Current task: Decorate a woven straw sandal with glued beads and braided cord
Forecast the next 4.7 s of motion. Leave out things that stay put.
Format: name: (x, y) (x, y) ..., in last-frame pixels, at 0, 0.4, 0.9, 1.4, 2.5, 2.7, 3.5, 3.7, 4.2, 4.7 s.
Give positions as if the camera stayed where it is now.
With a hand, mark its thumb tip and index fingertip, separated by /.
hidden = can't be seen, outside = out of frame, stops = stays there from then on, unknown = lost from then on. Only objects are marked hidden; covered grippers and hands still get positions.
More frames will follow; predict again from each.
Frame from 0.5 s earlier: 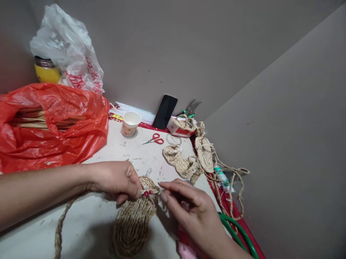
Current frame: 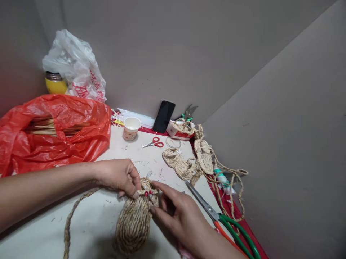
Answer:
woven straw sandal with red beads: (136, 217) (136, 218) (143, 201) (156, 182) (151, 190) (175, 234) (182, 204) (176, 195) (176, 197) (171, 184)
left hand: (138, 198)/(139, 195) (141, 196)/(137, 197) (146, 179)/(138, 176) (148, 154)/(142, 146) (161, 182)/(175, 196) (187, 224)/(199, 227) (189, 189)/(206, 208) (184, 186)/(198, 200) (191, 197)/(192, 189) (192, 192)/(192, 179)
right hand: (156, 206)/(150, 185) (155, 207)/(150, 186) (164, 202)/(166, 191) (157, 196)/(148, 194) (235, 197)/(199, 185) (262, 201)/(210, 180) (250, 199)/(216, 185) (223, 204)/(200, 192) (204, 198)/(189, 207) (196, 194)/(184, 183)

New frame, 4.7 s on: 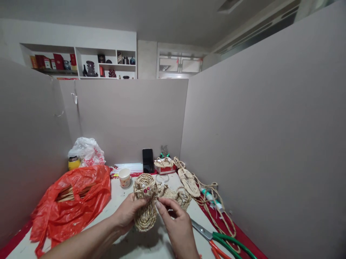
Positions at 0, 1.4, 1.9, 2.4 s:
pink hot glue gun: outside outside (189, 251) (195, 241)
left hand: (152, 201)/(156, 196) (148, 199)/(148, 195) (147, 200)/(147, 198) (149, 200)/(148, 199)

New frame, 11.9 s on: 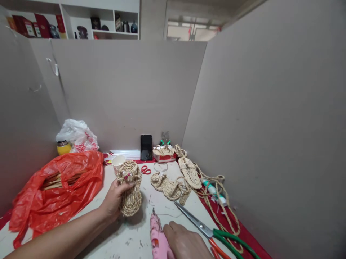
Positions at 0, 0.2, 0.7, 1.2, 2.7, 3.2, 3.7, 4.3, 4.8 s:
woven straw sandal with red beads: (130, 189) (128, 192) (130, 200) (132, 204) (126, 218) stops
pink hot glue gun: (159, 243) outside stops
woven straw sandal with white pearl beads: (164, 150) (164, 150) (164, 150) (162, 151) (153, 233) (151, 217) (152, 223) (153, 221) (156, 233)
left hand: (134, 184)/(133, 180) (134, 188)/(133, 183) (137, 197)/(139, 193) (139, 202)/(143, 198) (154, 226)/(161, 226) (150, 215)/(158, 205) (140, 191)/(144, 202) (139, 188)/(143, 197) (145, 199)/(148, 208)
right hand: (172, 258)/(168, 245) outside/(166, 250) (167, 158)/(169, 160) (162, 152)/(163, 152) (166, 219)/(160, 207) (161, 227)/(155, 218) (159, 226)/(161, 231) (160, 225)/(163, 231) (157, 222)/(154, 210)

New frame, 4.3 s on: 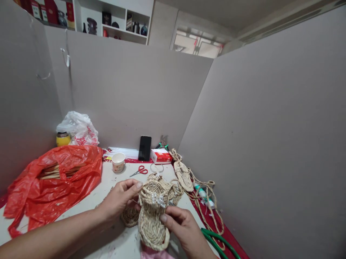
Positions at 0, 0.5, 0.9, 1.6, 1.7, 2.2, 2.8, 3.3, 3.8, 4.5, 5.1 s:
woven straw sandal with red beads: (131, 210) (131, 210) (131, 210) (131, 210) (131, 210) (131, 210) (131, 210) (131, 210) (127, 201) (110, 183) (71, 185)
woven straw sandal with white pearl beads: (154, 215) (156, 225) (159, 219) (157, 222) (155, 226) (159, 231) (164, 235) (172, 170) (170, 167) stops
left hand: (143, 184)/(145, 193) (148, 194)/(149, 203) (152, 205)/(152, 189) (155, 211)/(158, 198) (154, 216)/(159, 205) (159, 223)/(158, 208) (152, 196)/(150, 211) (131, 191)/(122, 192) (127, 195)/(128, 191) (124, 171)/(119, 167) (127, 178)/(132, 185)
right hand: (160, 218)/(161, 225) (158, 216)/(154, 205) (163, 208)/(156, 206) (161, 210)/(156, 206) (161, 211)/(156, 209) (158, 212)/(160, 196) (164, 211)/(161, 202) (175, 161)/(172, 161) (170, 174)/(175, 167) (141, 188)/(142, 193) (121, 187)/(125, 187)

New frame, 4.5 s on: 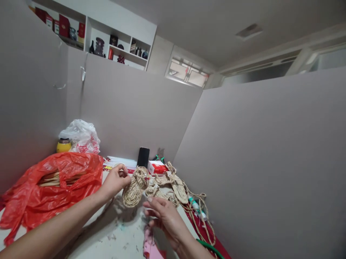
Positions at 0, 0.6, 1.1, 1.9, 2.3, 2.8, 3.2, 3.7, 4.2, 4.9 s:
woven straw sandal with red beads: (136, 187) (132, 181) (142, 193) (192, 211) (201, 222) (208, 220) (195, 212) (194, 214) (194, 216) (196, 224)
left hand: (131, 180)/(126, 176) (142, 185)/(144, 192) (146, 188)/(154, 197) (147, 199)/(145, 195) (171, 206)/(170, 201) (176, 211)/(179, 213) (169, 211)/(163, 202) (171, 212)/(167, 208) (172, 213)/(168, 207) (172, 219)/(172, 216)
right hand: (147, 197)/(147, 202) (135, 193)/(136, 194) (148, 209)/(147, 210) (182, 220)/(174, 219) (184, 221)/(176, 226) (181, 203)/(171, 208) (174, 209)/(172, 216) (170, 208)/(176, 227) (173, 211)/(182, 228) (195, 219)/(183, 235)

